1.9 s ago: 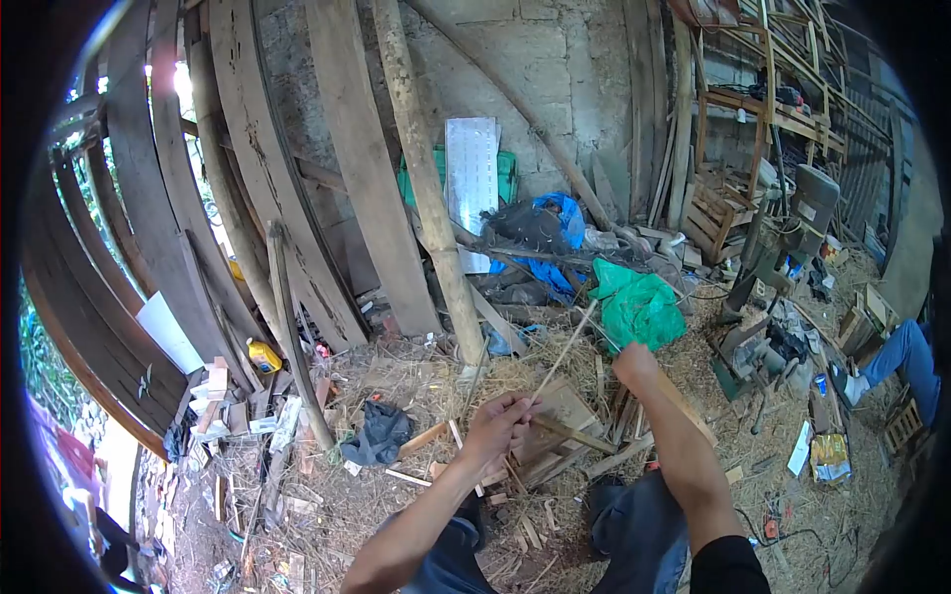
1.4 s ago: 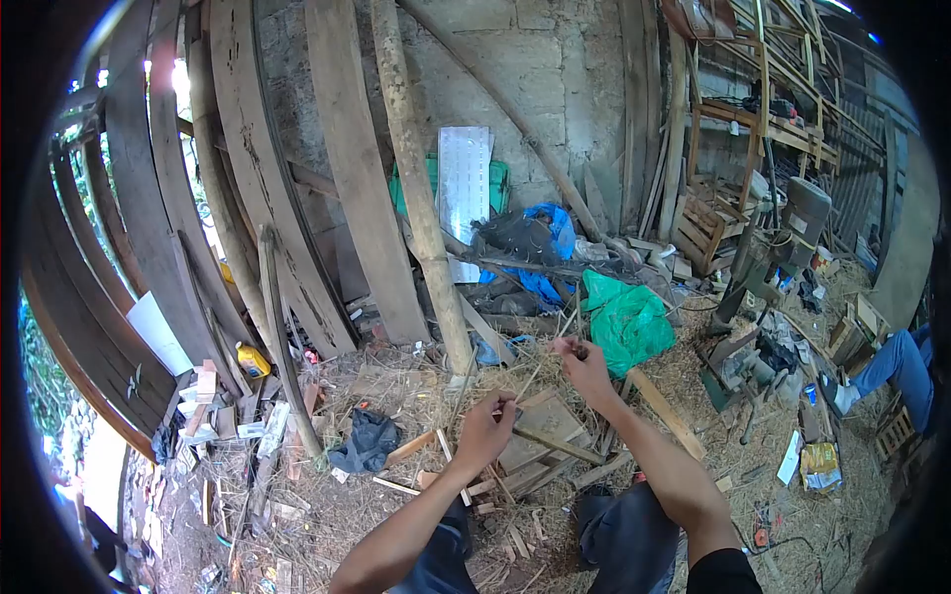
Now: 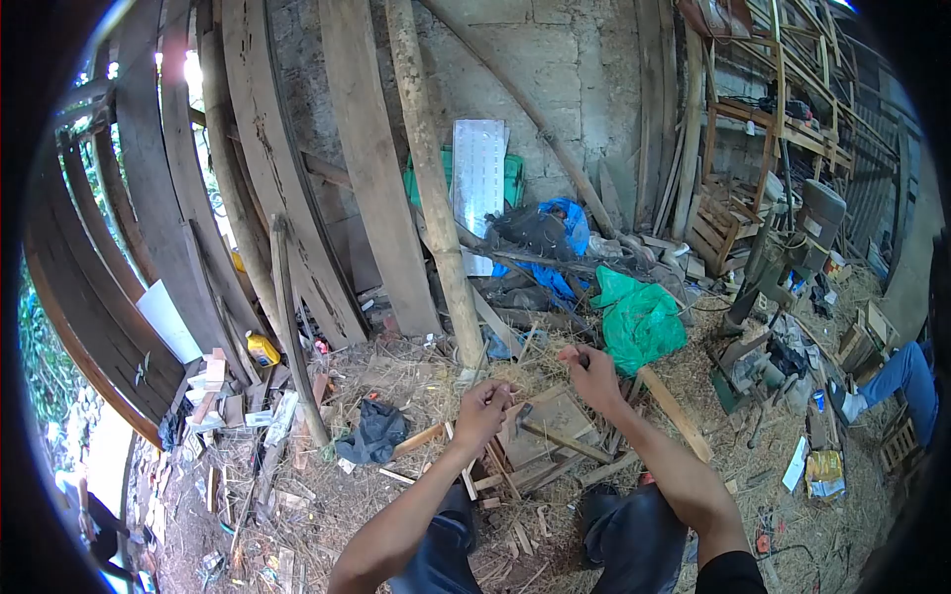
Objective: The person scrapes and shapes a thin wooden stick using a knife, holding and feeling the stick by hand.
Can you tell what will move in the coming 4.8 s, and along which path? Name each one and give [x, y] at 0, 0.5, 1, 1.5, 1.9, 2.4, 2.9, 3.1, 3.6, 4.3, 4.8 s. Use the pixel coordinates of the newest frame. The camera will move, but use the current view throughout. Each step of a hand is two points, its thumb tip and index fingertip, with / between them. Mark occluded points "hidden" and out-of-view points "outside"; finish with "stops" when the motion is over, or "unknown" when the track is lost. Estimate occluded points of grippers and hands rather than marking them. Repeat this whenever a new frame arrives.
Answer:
thin wooden stick: [522, 356] [544, 372] [542, 366] [535, 395] [542, 373] [545, 384] [538, 366] [531, 367] [540, 384] [542, 380] [535, 377]
knife with steel blade: [580, 346] [592, 322] [530, 392] [597, 353] [529, 385] [611, 355] [538, 376] [543, 372] [544, 376] [625, 337] [567, 346]
left hand: [507, 389]/[517, 392] [521, 398]/[528, 396] [525, 399]/[529, 401] [526, 411]/[534, 408] [527, 399]/[535, 400] [531, 411]/[543, 401] [526, 393]/[535, 388] [523, 391]/[533, 385] [524, 407]/[528, 400] [526, 405]/[530, 397] [527, 394]/[534, 389]
right hand: [570, 354]/[568, 358] [575, 335]/[572, 346] [550, 396]/[555, 396] [587, 372]/[591, 371] [554, 380]/[555, 383] [618, 367]/[625, 374] [565, 375]/[563, 373] [568, 370]/[568, 370] [565, 386]/[575, 386] [617, 353]/[622, 363] [548, 359]/[548, 364]

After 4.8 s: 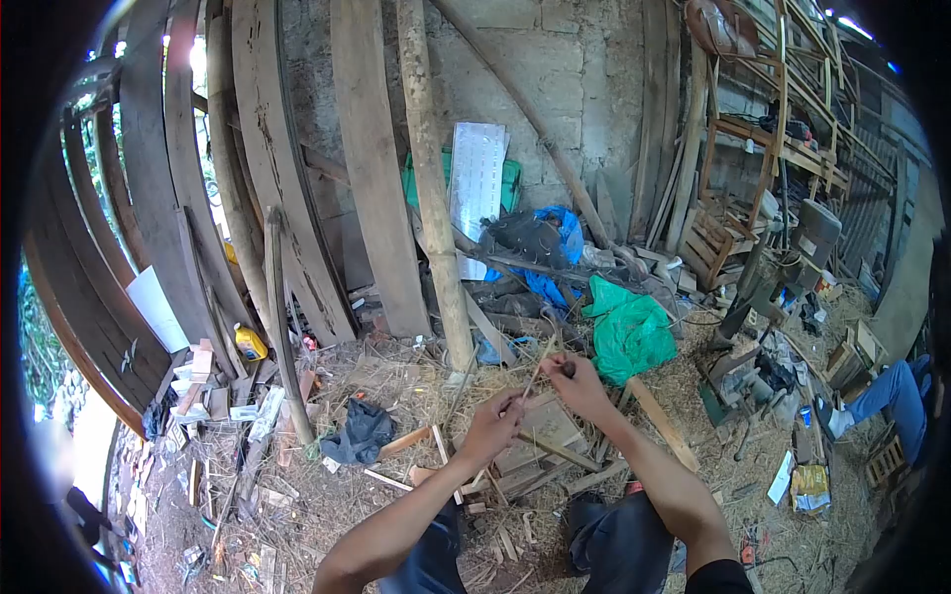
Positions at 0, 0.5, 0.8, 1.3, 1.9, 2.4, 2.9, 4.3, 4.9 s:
thin wooden stick: [530, 383] [531, 384] [535, 401] [525, 394] [519, 397] [521, 388] [520, 401] stops
knife with steel blade: [563, 353] [526, 390] [557, 375] [523, 395] [550, 370] [524, 383] [547, 373] [519, 389] [601, 362]
right hand: [544, 366]/[543, 371] [555, 386]/[558, 387] [572, 384]/[576, 386] [549, 398]/[551, 399] [568, 378]/[572, 380] [546, 376]/[552, 384] [561, 382]/[570, 385] [553, 385]/[557, 385] [615, 373]/[620, 379]

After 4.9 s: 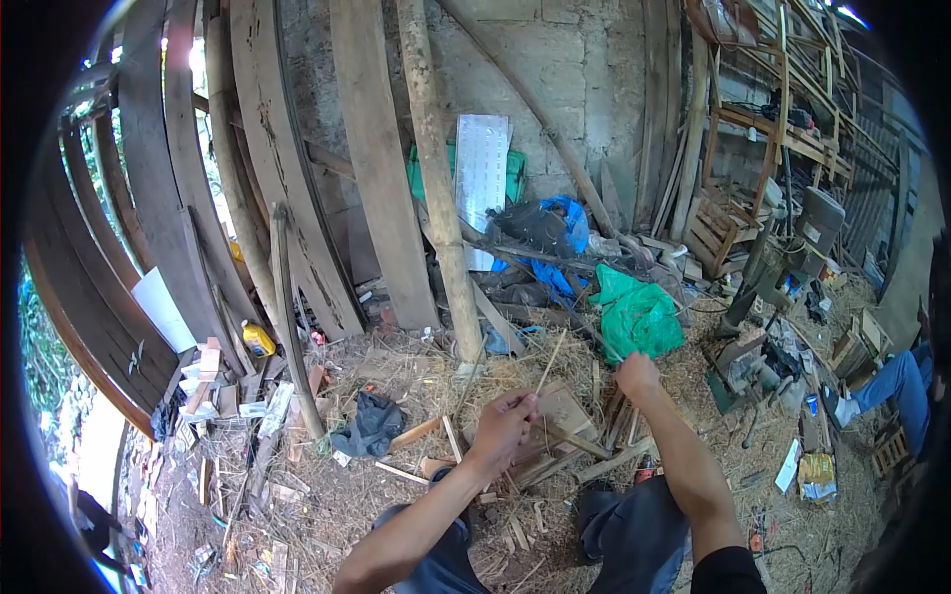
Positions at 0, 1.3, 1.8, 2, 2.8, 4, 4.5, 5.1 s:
thin wooden stick: [539, 388] [542, 384] [540, 381] [541, 389] [533, 385] [536, 392] [526, 412] [525, 407]
knife with steel blade: [611, 349] [566, 354] [555, 373] [572, 351] [582, 356] [579, 358] [551, 374] [553, 366]
right hand: [624, 360]/[629, 365] [591, 357]/[589, 360] [573, 368]/[574, 368] [588, 358]/[592, 355] [585, 360]/[589, 360] [560, 360]/[561, 368] [573, 361]/[575, 366] [570, 365]/[570, 365]

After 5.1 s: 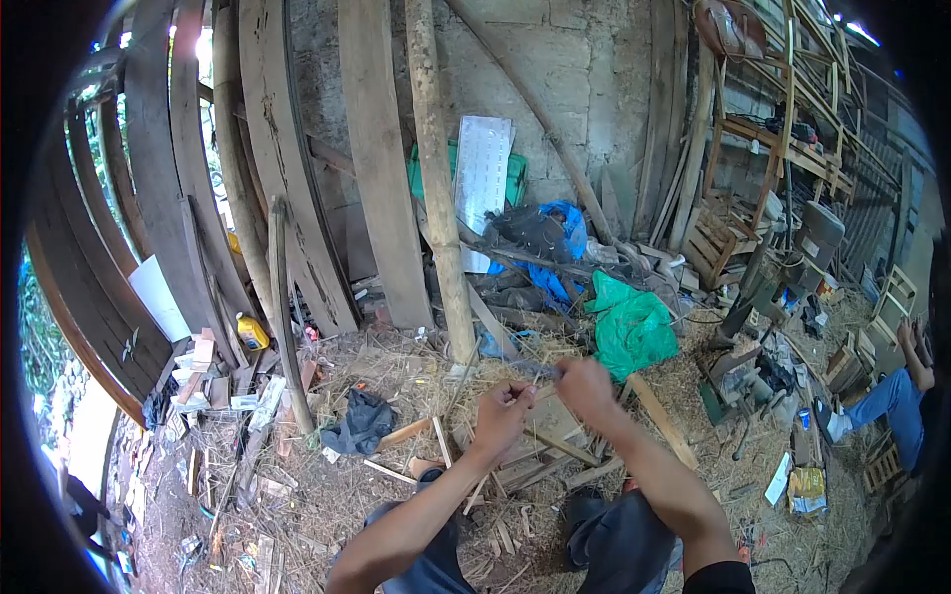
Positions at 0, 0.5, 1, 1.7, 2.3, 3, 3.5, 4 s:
knife with steel blade: [544, 371] [544, 369] [555, 363] [547, 362] [552, 361] [547, 368] [584, 349] [594, 351]
right hand: [561, 371]/[562, 372] [570, 370]/[571, 367] [578, 365]/[577, 363] [564, 369]/[568, 370] [571, 374]/[574, 374] [564, 372]/[566, 369] [590, 358]/[598, 361] [600, 355]/[606, 358]

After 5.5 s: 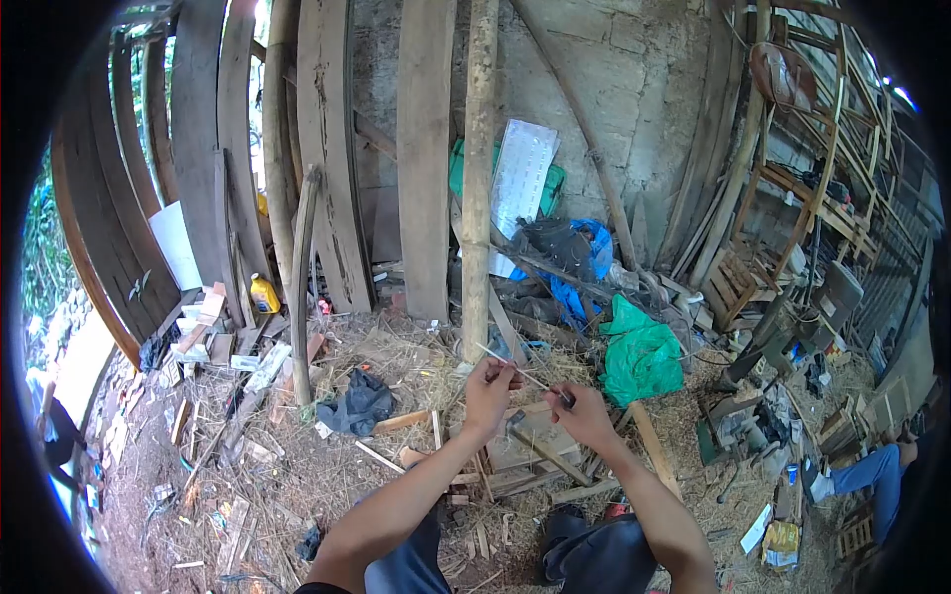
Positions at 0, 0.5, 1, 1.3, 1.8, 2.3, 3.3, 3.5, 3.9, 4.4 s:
thin wooden stick: [522, 374] [573, 375] [575, 354] [581, 360] [590, 394] [575, 382] [560, 376] [565, 409] [556, 367] [570, 364]
knife with steel blade: [556, 394] [594, 378] [553, 390] [559, 389] [619, 385] [566, 384] [554, 385] [607, 368] [615, 375] [547, 388]
left hand: [510, 363]/[513, 365] [528, 413]/[525, 414] [549, 394]/[555, 402] [560, 397]/[565, 409] [563, 426]/[562, 436] [555, 412]/[554, 419] [542, 405]/[540, 412] [547, 425]/[545, 430] [539, 397]/[540, 399] [554, 395]/[551, 406]
right hand: [550, 396]/[553, 394] [584, 374]/[583, 364] [567, 396]/[573, 395] [583, 386]/[583, 391] [628, 389]/[632, 393] [586, 389]/[588, 388] [574, 389]/[577, 394] [615, 386]/[621, 394] [609, 388]/[620, 401] [568, 392]/[565, 390]

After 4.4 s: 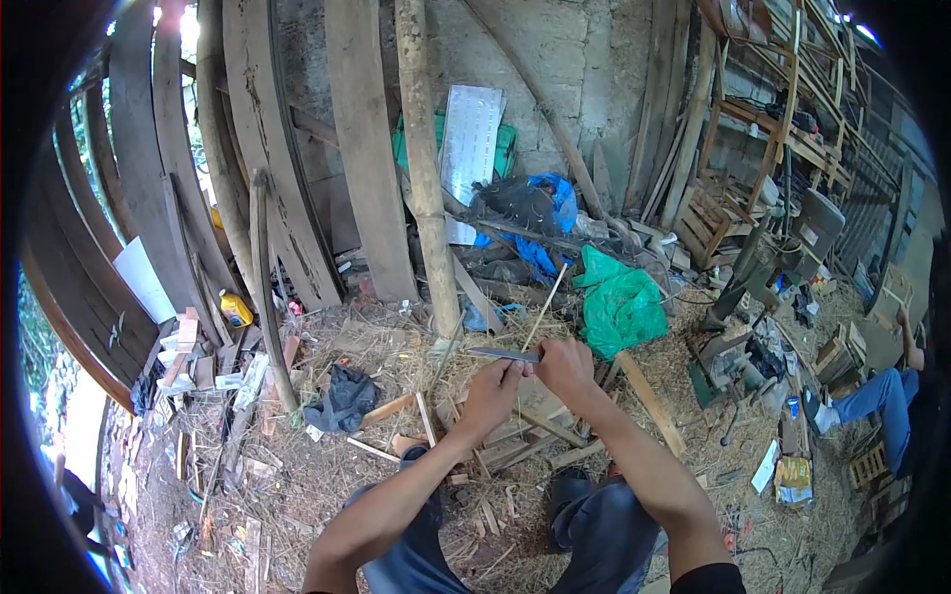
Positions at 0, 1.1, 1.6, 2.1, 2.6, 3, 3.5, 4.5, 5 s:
thin wooden stick: [535, 327] [527, 356] [531, 350] [535, 354] [537, 348] [528, 334] [530, 337] [523, 327] [538, 342]
knife with steel blade: [519, 355] [606, 333] [546, 334] [548, 348] [611, 316] [514, 358] [516, 356] [587, 343] [535, 359]
left hand: [523, 362]/[523, 375] [514, 379]/[525, 393] [520, 375]/[525, 389] [520, 381]/[518, 386] [519, 380]/[520, 380] [511, 372]/[512, 373] [508, 378]/[508, 384] [502, 367]/[505, 371] [519, 378]/[525, 392]
right hand: [541, 356]/[538, 354] [610, 340]/[616, 346] [562, 344]/[566, 344] [561, 350]/[573, 358] [607, 332]/[615, 342] [539, 354]/[537, 355] [541, 358]/[542, 361] [578, 341]/[583, 343] [550, 356]/[553, 360]

